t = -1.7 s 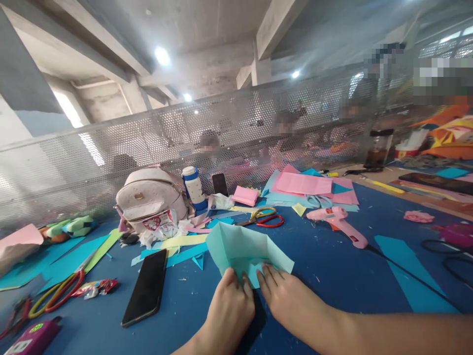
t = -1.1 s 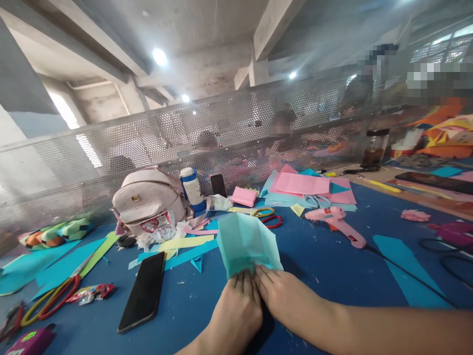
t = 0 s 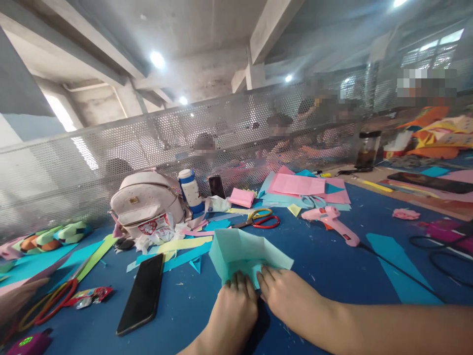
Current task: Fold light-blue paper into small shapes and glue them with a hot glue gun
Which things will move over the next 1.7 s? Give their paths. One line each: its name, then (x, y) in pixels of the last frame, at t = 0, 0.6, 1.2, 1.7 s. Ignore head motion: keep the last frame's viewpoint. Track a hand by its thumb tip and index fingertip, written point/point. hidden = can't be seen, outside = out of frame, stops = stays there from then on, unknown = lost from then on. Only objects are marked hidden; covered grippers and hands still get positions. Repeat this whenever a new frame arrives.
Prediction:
light-blue folded paper: (247, 256) (244, 254) (243, 248) (240, 248)
left hand: (247, 291)/(251, 274) (248, 291)/(253, 274) (252, 286)/(257, 275) (250, 282)/(259, 264)

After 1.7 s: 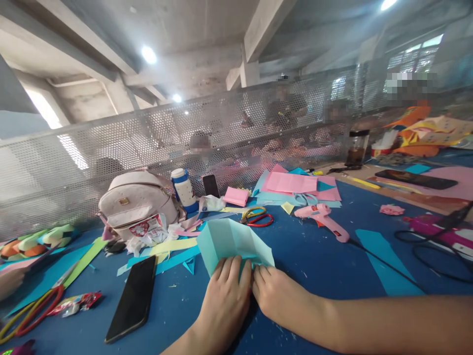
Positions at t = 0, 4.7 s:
left hand: (243, 282)/(252, 263) (238, 273)/(245, 271)
right hand: (263, 289)/(255, 282) (318, 155)/(319, 154)

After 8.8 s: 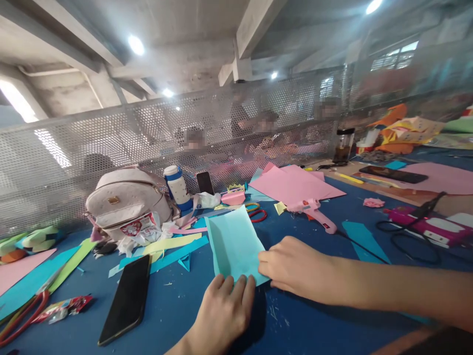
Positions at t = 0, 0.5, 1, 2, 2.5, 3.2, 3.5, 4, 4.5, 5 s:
light-blue folded paper: (236, 247) (241, 257) (241, 253) (239, 251) (236, 247) (238, 248) (240, 249) (238, 236) (240, 248) (245, 253)
left hand: (242, 291)/(253, 277) (256, 299)/(255, 282) (255, 305)/(252, 285) (248, 307)/(250, 285) (251, 297)/(254, 276) (244, 298)/(253, 274) (244, 295)/(247, 279) (234, 269)/(237, 279) (237, 275)/(241, 277) (249, 278)/(247, 286)
right hand: (274, 277)/(277, 283) (280, 295)/(260, 286) (277, 294)/(252, 278) (278, 281)/(265, 277) (273, 279)/(261, 275) (275, 282)/(254, 268) (276, 283)/(267, 275) (280, 267)/(273, 270) (262, 270)/(267, 269) (252, 281)/(259, 282)

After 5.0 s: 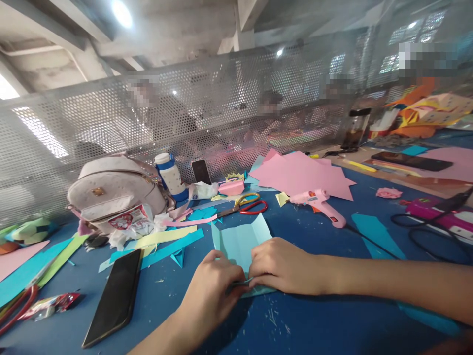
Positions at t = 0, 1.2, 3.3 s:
light-blue folded paper: (242, 252) (234, 253) (230, 243)
left hand: (246, 281)/(243, 291) (234, 284)/(238, 288) (245, 300)/(254, 286)
right hand: (249, 286)/(257, 286) (258, 279)/(253, 277) unknown

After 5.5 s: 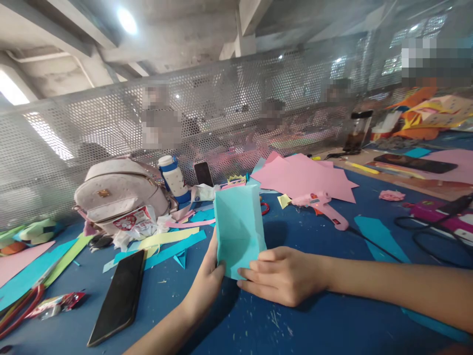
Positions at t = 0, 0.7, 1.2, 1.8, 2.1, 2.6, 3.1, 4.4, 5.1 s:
light-blue folded paper: (239, 232) (240, 238) (238, 230) (240, 236) (269, 274) (250, 327) (257, 336) (250, 330) (249, 326)
right hand: (257, 288)/(242, 283) (247, 237)/(249, 241) (228, 240)/(230, 242) (234, 250)/(236, 250) (252, 274)/(255, 277) (243, 273)/(241, 282) (244, 291)/(243, 297) (229, 294)/(234, 300) (235, 297)/(235, 296)

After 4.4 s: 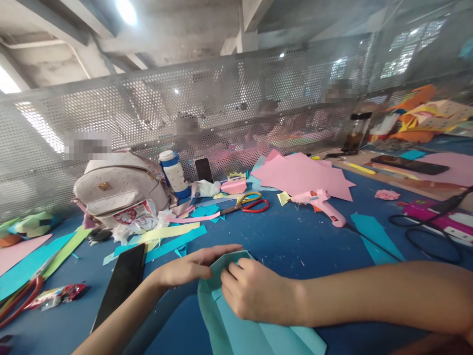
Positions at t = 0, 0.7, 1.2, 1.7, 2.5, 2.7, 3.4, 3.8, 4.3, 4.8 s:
light-blue folded paper: (253, 318) (252, 315) (255, 311) (256, 308) (257, 308) (258, 308) stops
left hand: (209, 281)/(245, 248) (210, 276)/(241, 244) (208, 280)/(242, 245) (210, 282)/(238, 241) (225, 264)/(239, 247) (225, 264)/(238, 249) (215, 261)/(224, 270) (215, 259)/(219, 265) (224, 254)/(231, 254) (237, 244)/(240, 249)
right hand: (232, 284)/(236, 290) (238, 287)/(237, 287) (238, 281)/(238, 284) (233, 294)/(236, 293) (238, 286)/(235, 284) (238, 285)/(235, 283) (238, 288)/(240, 289) (239, 290)/(240, 289) stops

